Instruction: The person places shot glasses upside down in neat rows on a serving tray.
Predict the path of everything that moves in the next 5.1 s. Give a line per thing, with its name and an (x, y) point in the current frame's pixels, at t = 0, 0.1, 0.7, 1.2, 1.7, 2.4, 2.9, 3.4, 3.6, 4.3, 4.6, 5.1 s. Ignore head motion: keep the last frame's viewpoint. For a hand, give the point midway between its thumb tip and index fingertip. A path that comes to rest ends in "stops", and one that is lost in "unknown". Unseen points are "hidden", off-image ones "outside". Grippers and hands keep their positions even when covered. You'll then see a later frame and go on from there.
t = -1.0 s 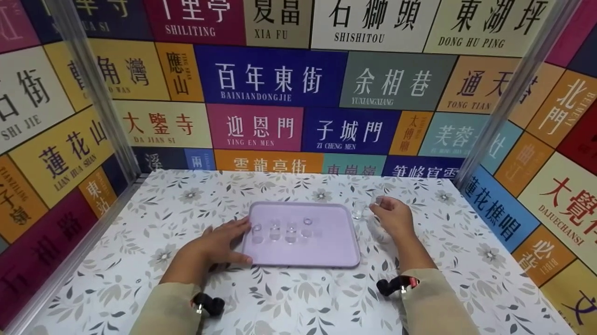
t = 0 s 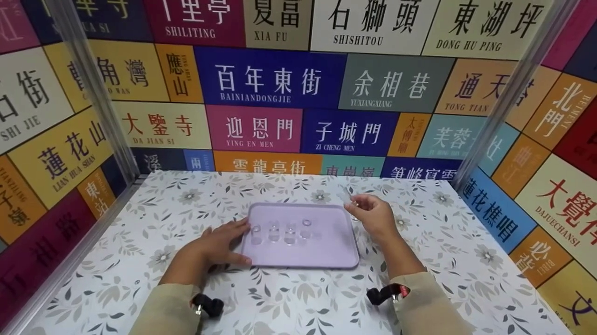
clear shot glass: (349, 202) (344, 200) (330, 211) (326, 224) (322, 232) stops
right hand: (354, 198) (351, 199) (340, 205) (329, 217) (325, 223) (331, 214) (349, 200) (370, 195) (371, 195) (364, 202) (361, 206) (362, 207)

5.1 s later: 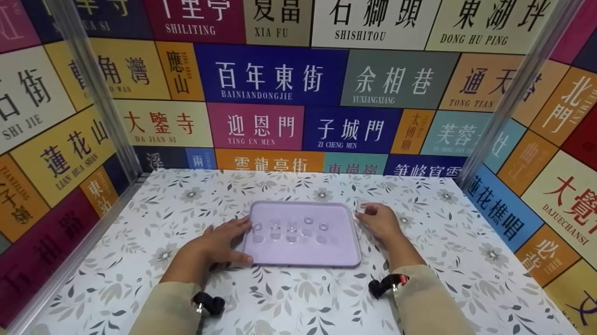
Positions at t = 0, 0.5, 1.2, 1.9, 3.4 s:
clear shot glass: (360, 209) (363, 205) (357, 198) (344, 197) (336, 224)
right hand: (365, 205) (367, 200) (361, 193) (354, 194) (341, 215)

